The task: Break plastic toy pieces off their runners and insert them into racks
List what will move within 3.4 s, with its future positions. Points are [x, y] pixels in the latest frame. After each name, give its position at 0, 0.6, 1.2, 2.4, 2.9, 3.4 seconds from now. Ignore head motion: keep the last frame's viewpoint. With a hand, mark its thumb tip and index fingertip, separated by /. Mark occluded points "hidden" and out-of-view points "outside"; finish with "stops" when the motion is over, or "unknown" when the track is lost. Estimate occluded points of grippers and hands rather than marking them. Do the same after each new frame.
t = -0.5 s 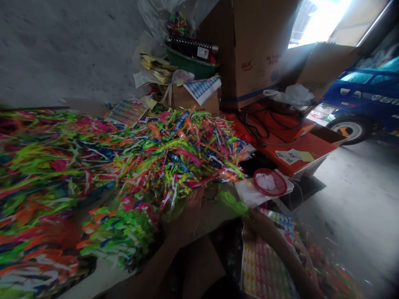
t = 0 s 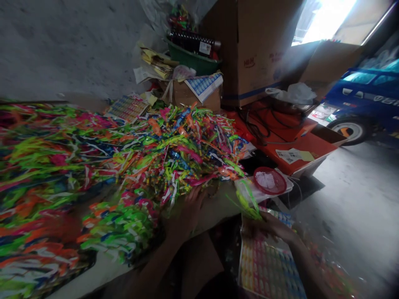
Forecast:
bunch of green plastic toy pieces: [249, 206] [233, 199] [221, 201] hidden outside outside
single green plastic toy piece: hidden hidden hidden hidden [196, 243] [171, 217]
left hand: [202, 202]/[206, 192] [192, 210]/[198, 196] [199, 231]/[207, 224] unknown
right hand: [254, 220]/[252, 221] [232, 214]/[233, 215] [219, 220]/[219, 215] outside/[152, 297] [182, 276]/[182, 277] [157, 236]/[165, 235]

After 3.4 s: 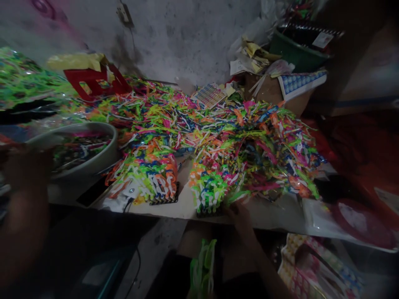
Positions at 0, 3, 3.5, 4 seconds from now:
bunch of green plastic toy pieces: [203, 267] [170, 219] [169, 219] hidden
single green plastic toy piece: [237, 198] [230, 206] hidden hidden
left hand: [109, 177]/[112, 153] [186, 228]/[188, 228] [187, 235]/[186, 230] unknown
right hand: [225, 206]/[228, 209] [220, 214]/[219, 213] [220, 213]/[216, 207] [221, 214]/[214, 207]

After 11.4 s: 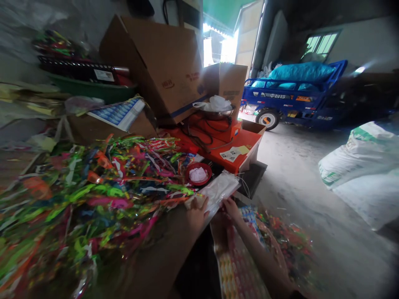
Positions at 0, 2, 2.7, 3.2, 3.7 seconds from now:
stack of clear plastic bags: [218, 191] hidden [214, 200] [205, 198] [190, 211]
left hand: [206, 210]/[207, 197] [204, 213]/[204, 199] [189, 208]/[190, 198] [202, 215]/[199, 201] [164, 220]/[171, 213]

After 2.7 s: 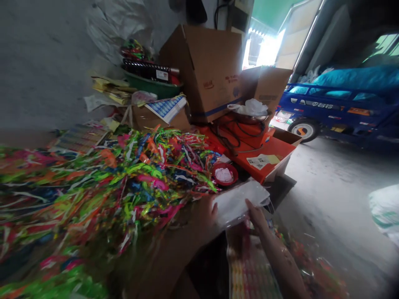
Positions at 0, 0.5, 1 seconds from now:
stack of clear plastic bags: [240, 203] [231, 199] [227, 207]
left hand: [215, 204]/[217, 195] [227, 214]/[225, 200] [200, 209]/[205, 204]
right hand: [246, 199]/[243, 204] [243, 187]/[241, 199] [264, 171]/[245, 174]

